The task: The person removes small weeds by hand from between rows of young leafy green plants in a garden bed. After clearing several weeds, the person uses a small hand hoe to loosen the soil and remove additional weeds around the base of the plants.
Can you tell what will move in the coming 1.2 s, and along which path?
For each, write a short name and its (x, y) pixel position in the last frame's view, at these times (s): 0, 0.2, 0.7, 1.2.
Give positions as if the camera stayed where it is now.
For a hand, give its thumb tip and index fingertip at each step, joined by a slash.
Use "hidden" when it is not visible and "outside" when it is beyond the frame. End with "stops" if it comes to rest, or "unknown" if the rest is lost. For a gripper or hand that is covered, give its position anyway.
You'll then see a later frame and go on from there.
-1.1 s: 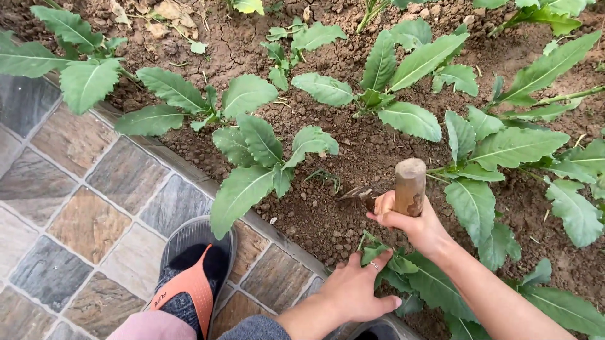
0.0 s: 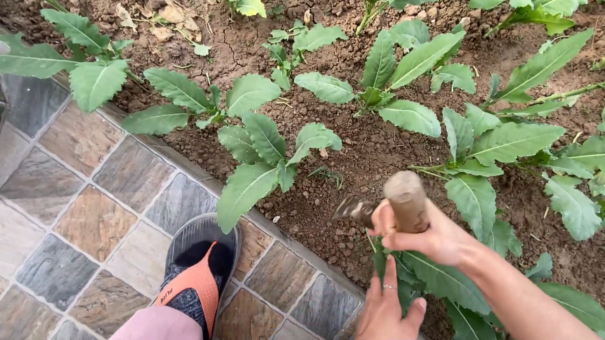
small hand hoe with wooden handle: (401, 208) (358, 238) (358, 235) (542, 281)
left hand: (421, 297)/(387, 256) (424, 307)/(388, 272) (418, 303)/(388, 272) (372, 248)/(354, 218)
right hand: (383, 247)/(391, 242) (356, 269)/(367, 264) (354, 266)/(361, 249) outside

